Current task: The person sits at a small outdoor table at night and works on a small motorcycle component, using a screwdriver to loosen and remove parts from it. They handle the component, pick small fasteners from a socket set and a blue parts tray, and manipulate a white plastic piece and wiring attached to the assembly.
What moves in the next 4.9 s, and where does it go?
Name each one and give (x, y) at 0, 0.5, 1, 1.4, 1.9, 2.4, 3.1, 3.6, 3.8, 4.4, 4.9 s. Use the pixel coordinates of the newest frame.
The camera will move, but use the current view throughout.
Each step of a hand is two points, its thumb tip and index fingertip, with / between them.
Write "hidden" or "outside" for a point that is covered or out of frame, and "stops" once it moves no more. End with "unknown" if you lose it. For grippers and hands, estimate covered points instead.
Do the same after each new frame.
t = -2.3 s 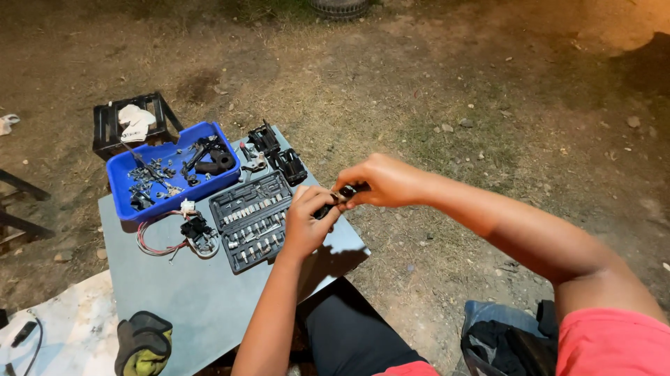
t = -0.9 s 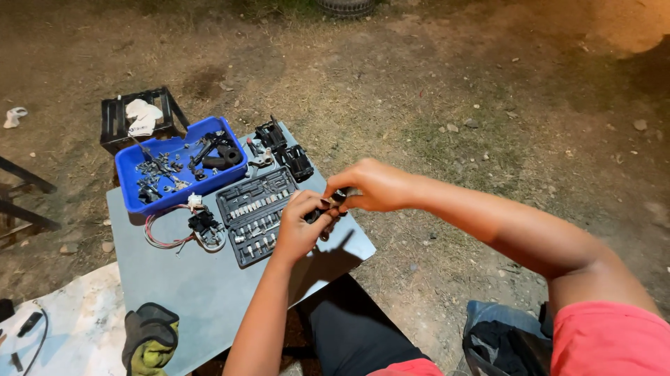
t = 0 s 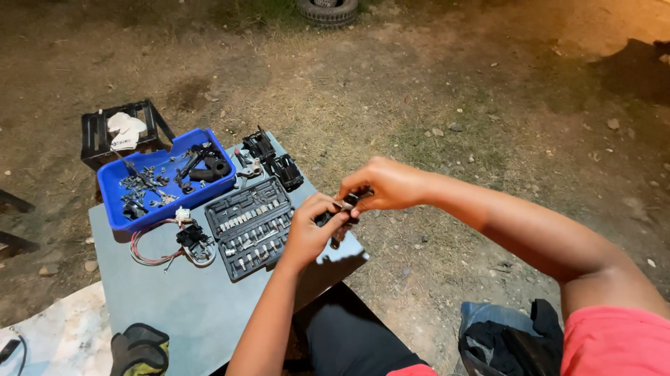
ratchet driver with red and black handle: (354, 198) (333, 209) (302, 253) (238, 261) (238, 260) (278, 258) (349, 235) (373, 244) (357, 220) (365, 238) (365, 231)
black and silver ignition lock assembly: (333, 223) (313, 233) (256, 258) (240, 287) (234, 290) (233, 281) (300, 237) (323, 234) (321, 232) (316, 233) (315, 235)
left hand: (345, 217)/(337, 216) (328, 226)/(318, 227) (267, 251)/(258, 245) (245, 275)/(240, 267) (247, 275)/(240, 269) (245, 269)/(235, 268) (319, 230)/(312, 225) (343, 229)/(337, 221) (342, 229)/(335, 224) (336, 226)/(330, 221) (340, 231)/(329, 228)
right hand: (356, 215)/(342, 200) (336, 223)/(321, 208) (269, 248)/(273, 236) (249, 264)/(224, 270) (250, 264)/(223, 269) (251, 271)/(247, 256) (325, 232)/(325, 218) (346, 226)/(350, 219) (347, 232)/(341, 216) (339, 224)/(340, 217) (341, 231)/(333, 216)

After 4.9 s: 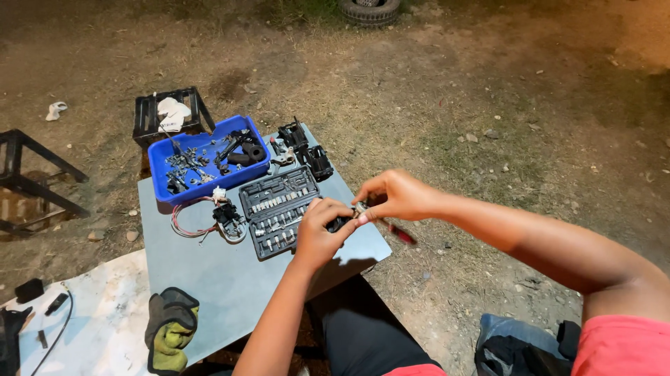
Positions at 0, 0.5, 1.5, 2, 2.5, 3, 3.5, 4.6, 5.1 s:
ratchet driver with red and black handle: (386, 225) (367, 203) (387, 237) (394, 227) (369, 212) (353, 216) (320, 259) (263, 249) (294, 274)
black and silver ignition lock assembly: (336, 223) (349, 232) (342, 223) (345, 226) (351, 240) (328, 235) (270, 262) (236, 276) (239, 277)
left hand: (361, 222)/(351, 218) (353, 221)/(355, 221) (364, 218)/(358, 213) (365, 224)/(358, 220) (356, 233)/(361, 227) (344, 230)/(339, 225) (285, 257)/(278, 248) (250, 269)/(242, 266) (256, 269)/(251, 265)
right hand: (362, 222)/(355, 207) (364, 219)/(344, 204) (363, 214)/(366, 213) (365, 220)/(361, 206) (367, 233)/(349, 219) (350, 229)/(339, 214) (287, 245)/(288, 242) (262, 268)/(250, 249) (266, 255)/(269, 251)

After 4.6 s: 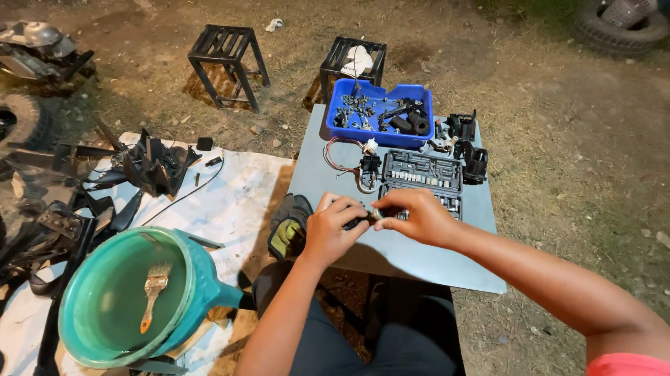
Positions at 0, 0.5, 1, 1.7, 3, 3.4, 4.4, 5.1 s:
ratchet driver with red and black handle: (387, 214) (395, 252) (400, 236) (394, 245) (399, 247) (386, 207) (395, 215) (390, 219)
black and silver ignition lock assembly: (354, 221) (356, 223) (355, 227) (353, 223) (361, 223) (357, 221) (349, 211) (344, 209)
left hand: (366, 223)/(364, 216) (372, 226)/(372, 220) (375, 230)/(368, 224) (369, 225)/(364, 215) (373, 226)/(371, 215) (367, 212)/(364, 214) (366, 208)/(357, 203) (363, 203)/(354, 198)
right hand: (377, 229)/(376, 207) (383, 221)/(385, 220) (382, 227)/(377, 214) (376, 215)/(380, 215) (383, 215)/(383, 217) (382, 218)/(372, 193) (393, 225)/(390, 207) (387, 228)/(384, 213)

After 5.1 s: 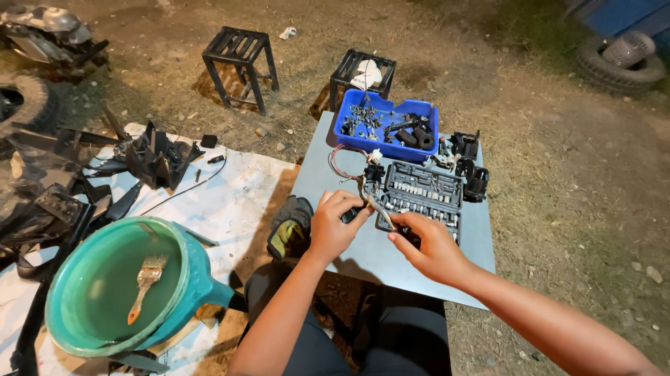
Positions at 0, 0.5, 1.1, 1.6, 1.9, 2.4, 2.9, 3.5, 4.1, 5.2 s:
ratchet driver with red and black handle: (396, 228) (401, 224) (407, 217) (402, 217) (397, 235) (398, 221) (406, 224) (413, 217) (408, 220) (407, 221)
black and silver ignition lock assembly: (351, 215) (351, 216) (357, 220) (371, 237) (358, 221) (355, 219) (364, 222) (370, 227) (374, 231) (375, 233)
left hand: (370, 211)/(361, 206) (373, 214)/(365, 208) (378, 217)/(371, 211) (381, 227)/(379, 228) (375, 221)/(371, 212) (376, 220)/(369, 207) (391, 229)/(379, 207) (389, 242)/(378, 205) (394, 245)/(380, 220) (394, 243)/(383, 223)
right hand: (392, 237)/(390, 221) (397, 234)/(391, 220) (406, 224)/(395, 209) (409, 225)/(393, 214) (393, 251)/(388, 228) (401, 237)/(387, 212) (406, 232)/(404, 227) (406, 219)/(397, 207) (397, 228)/(389, 212) (398, 228)/(390, 211)

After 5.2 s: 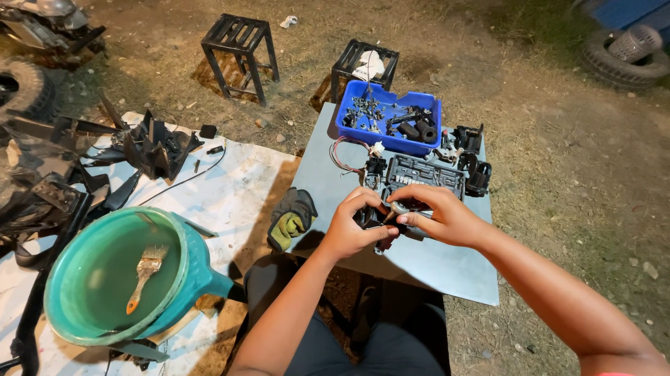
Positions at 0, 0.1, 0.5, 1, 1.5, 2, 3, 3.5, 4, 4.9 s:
ratchet driver with red and black handle: (408, 211) (409, 211) (407, 217) (426, 240) (409, 214) (410, 218) (421, 242) (419, 253) (408, 225) (415, 236)
black and silver ignition lock assembly: (376, 222) (376, 223) (378, 227) (372, 215) (372, 216) (375, 219) (372, 220) (373, 223) (373, 223) (362, 218)
left hand: (394, 233)/(384, 213) (396, 232)/(385, 213) (396, 232)/(387, 219) (390, 224)/(387, 212) (395, 226)/(389, 215) (397, 230)/(392, 218) (390, 233)/(390, 223) (391, 235)/(392, 225) (390, 236)/(385, 226) (378, 227)/(373, 210)
right hand: (399, 218)/(392, 200) (400, 217)/(392, 199) (408, 226)/(395, 209) (400, 226)/(408, 215) (406, 229)/(405, 210) (410, 228)/(400, 216) (402, 239)/(412, 226) (403, 235)/(407, 226) (405, 239)/(405, 224) (402, 210)/(400, 206)

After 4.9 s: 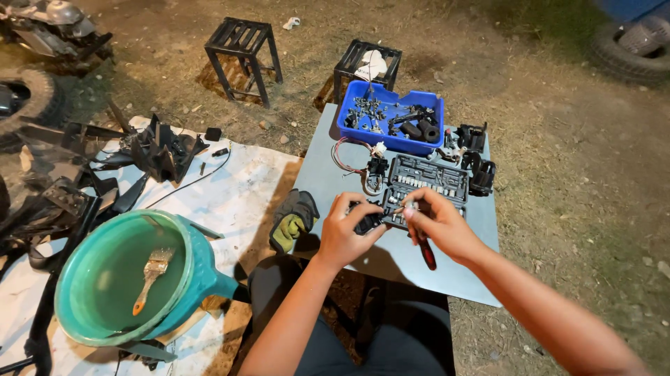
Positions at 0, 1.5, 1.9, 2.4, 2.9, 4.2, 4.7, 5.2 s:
ratchet driver with red and black handle: (421, 237) (409, 238) (389, 233) (389, 247) (389, 243) (370, 190) (373, 182) (393, 202)
black and silver ignition lock assembly: (366, 219) (337, 222) (348, 220) (346, 221) (342, 219) (335, 225) stops
left hand: (383, 228)/(378, 211) (348, 225)/(334, 213) (354, 229)/(340, 208) (335, 210)/(335, 208) (326, 209)/(331, 205) (338, 177)/(332, 172) (335, 171)/(333, 170) (349, 195)/(344, 193)
right hand: (407, 211)/(405, 207) (383, 222)/(386, 214) (366, 228)/(362, 224) (360, 230)/(361, 235) (359, 230)/(357, 225) (357, 170)/(356, 166) (353, 175)/(352, 166) (371, 191)/(372, 183)

